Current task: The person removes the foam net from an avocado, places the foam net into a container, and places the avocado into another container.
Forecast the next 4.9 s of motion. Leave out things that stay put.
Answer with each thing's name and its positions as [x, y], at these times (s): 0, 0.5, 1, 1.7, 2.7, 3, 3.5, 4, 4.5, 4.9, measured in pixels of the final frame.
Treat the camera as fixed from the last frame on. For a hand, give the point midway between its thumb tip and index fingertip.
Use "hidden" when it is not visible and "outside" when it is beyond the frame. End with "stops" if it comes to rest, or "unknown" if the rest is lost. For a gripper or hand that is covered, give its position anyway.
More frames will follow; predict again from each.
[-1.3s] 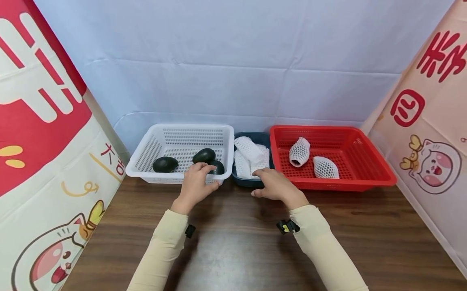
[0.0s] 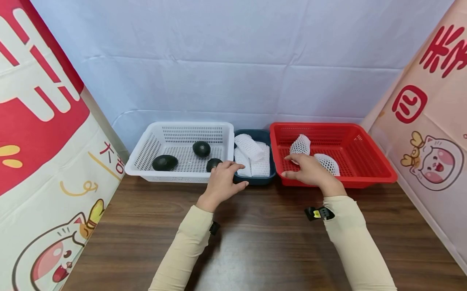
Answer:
left hand: [251, 175] [260, 175] [268, 176] [278, 176] [289, 175] stops
right hand: [290, 167] [301, 165] [311, 164] [324, 160] [329, 164] [327, 165] [328, 166] [325, 163] stops

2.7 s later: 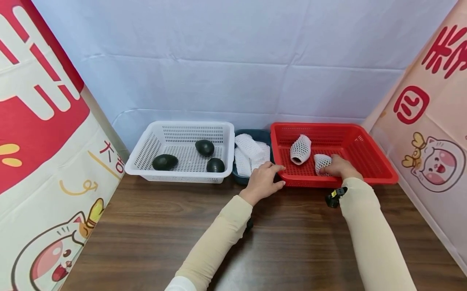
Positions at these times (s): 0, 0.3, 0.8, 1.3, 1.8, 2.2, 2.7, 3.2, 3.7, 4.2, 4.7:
dark green avocado: [326, 165] [325, 165] [326, 164] [324, 165] [325, 164] [325, 162] [327, 154] [323, 155] [319, 157] [312, 163] [303, 166]
white foam net: [324, 163] [323, 163] [323, 163] [322, 164] [322, 162] [322, 161] [323, 151] [319, 153] [314, 154] [307, 160] [298, 164]
left hand: [289, 176] [291, 175] [292, 174] [292, 174] [292, 175] [292, 175] [292, 175] [292, 175] [287, 178] [283, 182] [274, 183]
right hand: [330, 165] [328, 165] [329, 166] [326, 163] [325, 162] [325, 162] [328, 152] [325, 152] [322, 153] [318, 162] [309, 166]

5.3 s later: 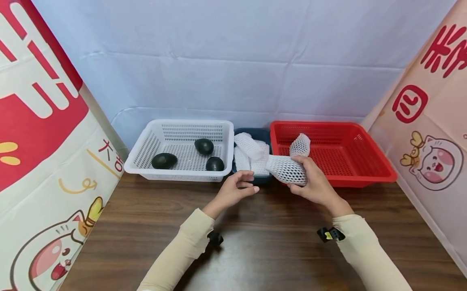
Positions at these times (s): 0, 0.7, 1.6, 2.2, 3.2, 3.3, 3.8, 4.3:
dark green avocado: [290, 171] [272, 185] [263, 193] [261, 194] [256, 195] [256, 195] [256, 199] [257, 204]
white foam net: [286, 170] [268, 183] [259, 192] [258, 194] [254, 195] [254, 195] [253, 199] [252, 204]
left hand: [261, 181] [253, 177] [258, 184] [257, 186] [251, 188] [251, 189] [252, 193] [251, 198]
right hand: [296, 172] [278, 184] [267, 194] [268, 194] [279, 193] [278, 194] [270, 200] [269, 206]

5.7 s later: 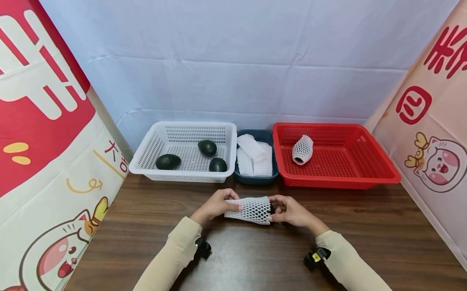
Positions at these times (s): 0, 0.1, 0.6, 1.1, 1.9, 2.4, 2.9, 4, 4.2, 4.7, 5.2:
dark green avocado: [258, 210] [257, 210] [258, 210] [259, 210] [263, 211] [263, 212] [261, 211] [273, 207] [276, 207] [276, 207] [285, 204]
white foam net: [250, 209] [250, 210] [253, 210] [254, 210] [248, 210] [249, 211] [251, 211] [237, 206] [234, 206] [235, 205] [241, 199]
left hand: [246, 204] [247, 204] [256, 208] [259, 210] [251, 210] [251, 211] [258, 211] [244, 206] [241, 205] [240, 204] [246, 191]
right hand: [273, 208] [273, 209] [269, 209] [268, 210] [272, 209] [272, 209] [265, 211] [276, 206] [279, 205] [280, 205] [289, 203]

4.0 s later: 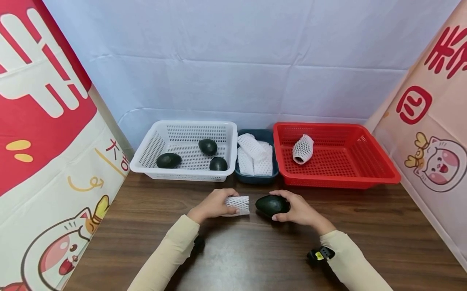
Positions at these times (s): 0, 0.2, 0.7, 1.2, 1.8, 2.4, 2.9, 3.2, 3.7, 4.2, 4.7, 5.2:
dark green avocado: [273, 206] [276, 206] [276, 206] [285, 203] [297, 203] [305, 202] [314, 204] stops
white foam net: [237, 205] [234, 205] [235, 204] [242, 198] [250, 185] [253, 174] [253, 164] [258, 160] [260, 148] [252, 145] [248, 148] [247, 152]
left hand: [244, 205] [241, 204] [240, 203] [246, 190] [253, 182] [255, 169] [256, 162] [263, 160] [265, 152] [258, 148] [258, 151] [260, 159]
right hand: [276, 205] [279, 204] [280, 204] [290, 203] [302, 202] [310, 201] [319, 202] [324, 203] [323, 204] stops

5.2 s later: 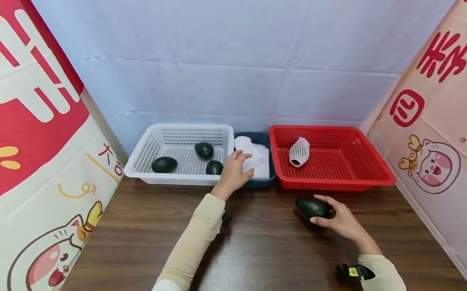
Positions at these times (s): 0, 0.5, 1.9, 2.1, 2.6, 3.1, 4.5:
dark green avocado: [313, 209] [308, 208] [286, 206] [283, 205] [276, 202] [270, 198] [248, 184]
left hand: [257, 162] [258, 172] [243, 193] [239, 194] [232, 193] [224, 189] [195, 177]
right hand: [317, 206] [312, 205] [291, 204] [289, 203] [281, 201] [275, 196] [255, 182]

